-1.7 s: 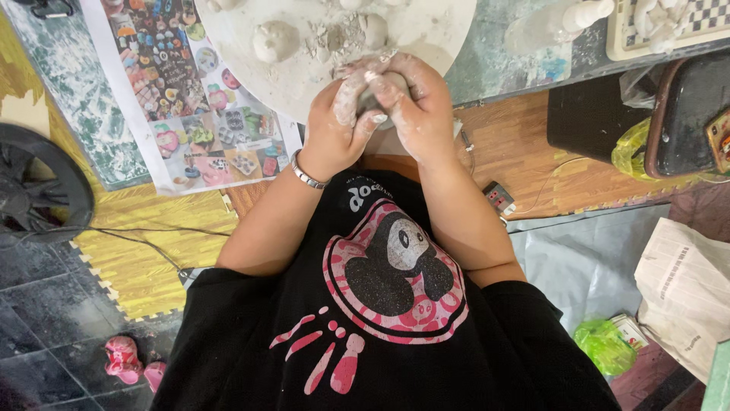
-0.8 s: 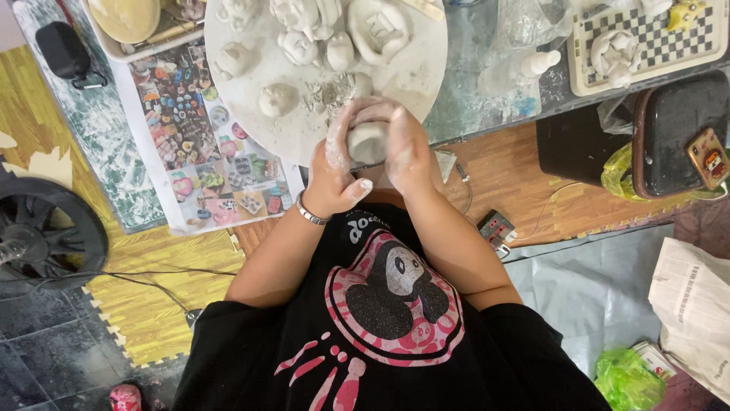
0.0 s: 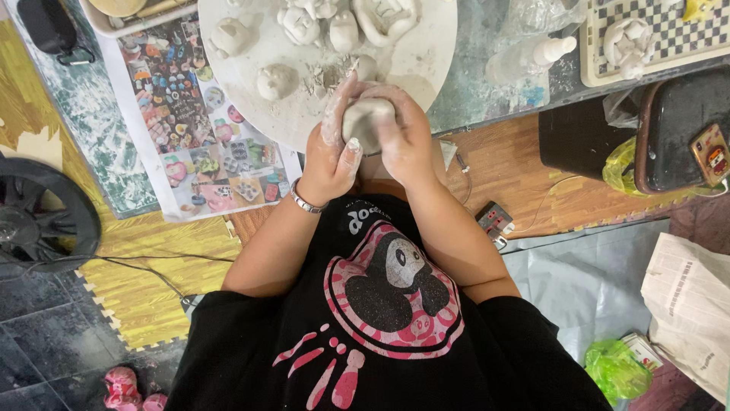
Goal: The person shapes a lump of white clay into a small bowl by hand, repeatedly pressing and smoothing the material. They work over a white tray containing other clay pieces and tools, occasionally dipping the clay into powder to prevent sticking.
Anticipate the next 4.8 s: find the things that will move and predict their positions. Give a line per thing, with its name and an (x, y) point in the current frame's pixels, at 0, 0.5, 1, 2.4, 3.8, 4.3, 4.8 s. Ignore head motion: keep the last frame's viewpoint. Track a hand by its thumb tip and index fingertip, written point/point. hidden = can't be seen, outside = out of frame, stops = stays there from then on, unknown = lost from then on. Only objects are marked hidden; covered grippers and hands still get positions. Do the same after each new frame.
white clay lump shaped into a small bowl: (367, 123) (369, 121) (364, 133) (356, 128) (350, 127) (362, 137) (369, 141)
left hand: (357, 139)/(346, 77) (358, 130)/(354, 84) (349, 130)/(362, 93) (330, 111)/(343, 77) (311, 113)/(344, 78) (328, 132)/(341, 73) (341, 128)/(356, 82)
right hand: (381, 108)/(362, 100) (405, 89)/(368, 98) (383, 102)/(370, 104) (379, 118)/(360, 92) (369, 140)/(362, 87) (346, 173)/(356, 96) (347, 171)/(360, 106)

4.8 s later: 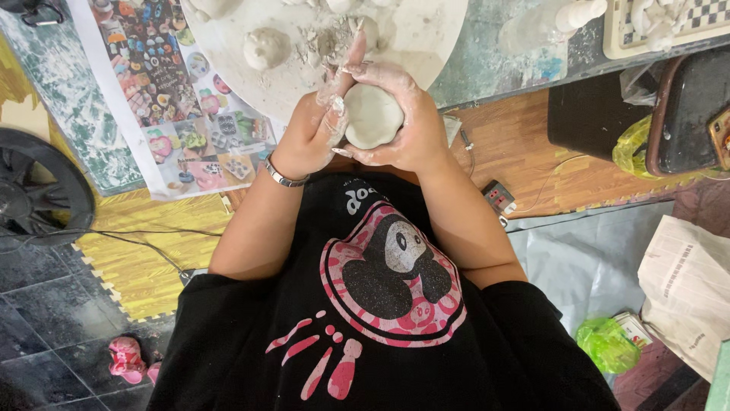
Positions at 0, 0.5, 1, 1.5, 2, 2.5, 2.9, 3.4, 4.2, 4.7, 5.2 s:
white clay lump shaped into a small bowl: (372, 115) (377, 117) (387, 129) (404, 135) (399, 134) (387, 137) (385, 137) (380, 126) (385, 135) (372, 178) (371, 169)
left hand: (341, 101)/(359, 47) (376, 119)/(382, 48) (386, 124)/(391, 61) (397, 131)/(400, 104) (394, 120)/(394, 104) (399, 132)/(392, 108) (394, 123)/(394, 103) (391, 131)/(388, 88) (374, 126)/(396, 106) (291, 79)/(364, 55) (352, 129)/(402, 75)
right hand: (348, 148)/(363, 76) (344, 139)/(381, 73) (354, 147)/(386, 70) (368, 135)/(405, 86) (364, 138)/(406, 83) (367, 157)/(386, 94) (361, 155)/(386, 98) (347, 149)/(405, 84) (359, 170)/(381, 91) (362, 193)/(357, 144) (359, 236)/(383, 199)

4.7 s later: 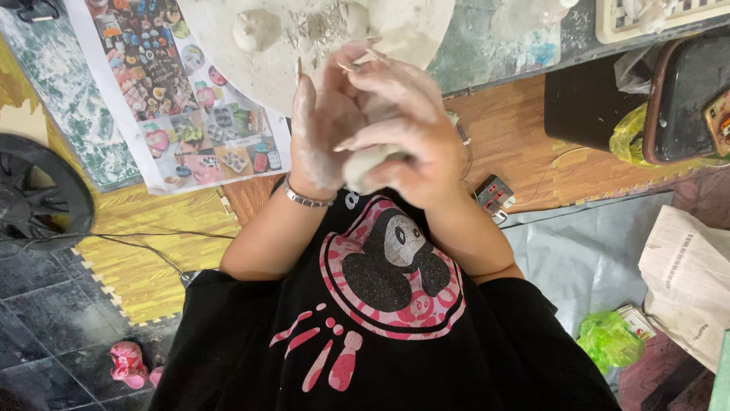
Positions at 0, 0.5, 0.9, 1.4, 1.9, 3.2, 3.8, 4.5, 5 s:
white clay lump shaped into a small bowl: (372, 167) (370, 159) (377, 177) (393, 191) (380, 162) (333, 104) (356, 118) (357, 133) (367, 104)
left hand: (291, 71)/(363, 48) (353, 116)/(402, 65) (361, 161)/(424, 95) (406, 198)/(425, 99) (374, 130)/(418, 74) (327, 81)/(370, 55) (330, 66)/(390, 58) (318, 93)/(343, 43) (335, 95)/(351, 98)
right hand: (362, 181)/(357, 133) (359, 228)/(382, 190) (379, 252)/(398, 210) (376, 253)/(373, 197) (364, 210)/(400, 189) (450, 167)/(447, 182) (391, 142)/(396, 168) (339, 168)/(340, 83) (361, 149)/(383, 70)

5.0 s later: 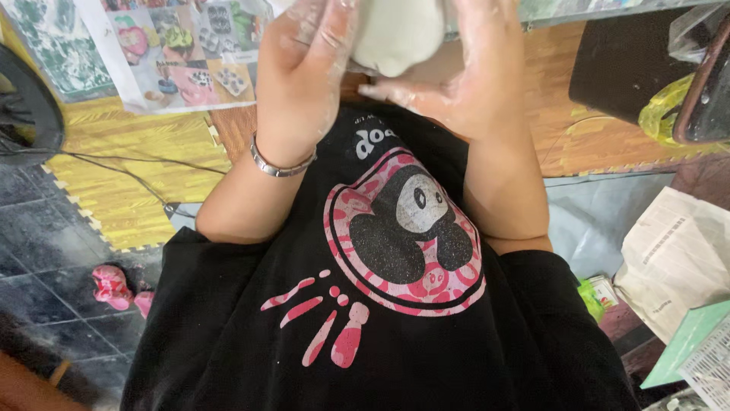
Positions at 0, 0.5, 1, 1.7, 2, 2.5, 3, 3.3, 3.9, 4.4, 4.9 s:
white clay lump shaped into a small bowl: (397, 32) (424, 57) (433, 44) (408, 52) (409, 47) (421, 39) (403, 24) (397, 18) (415, 45) (403, 57) (401, 52)
left hand: (358, 13)/(376, 21) (385, 79)/(406, 36) (379, 69)/(400, 19) (379, 102)/outside (386, 109)/outside (392, 111)/outside (394, 88)/outside (381, 77)/outside (390, 95)/outside (385, 64)/outside (370, 43)/outside
right hand: (381, 92)/outside (374, 126)/outside (396, 135)/outside (416, 117)/outside (429, 104)/outside (452, 141)/(557, 3) outside (415, 58)/outside (388, 119)/outside (374, 99)/outside (359, 107)/outside

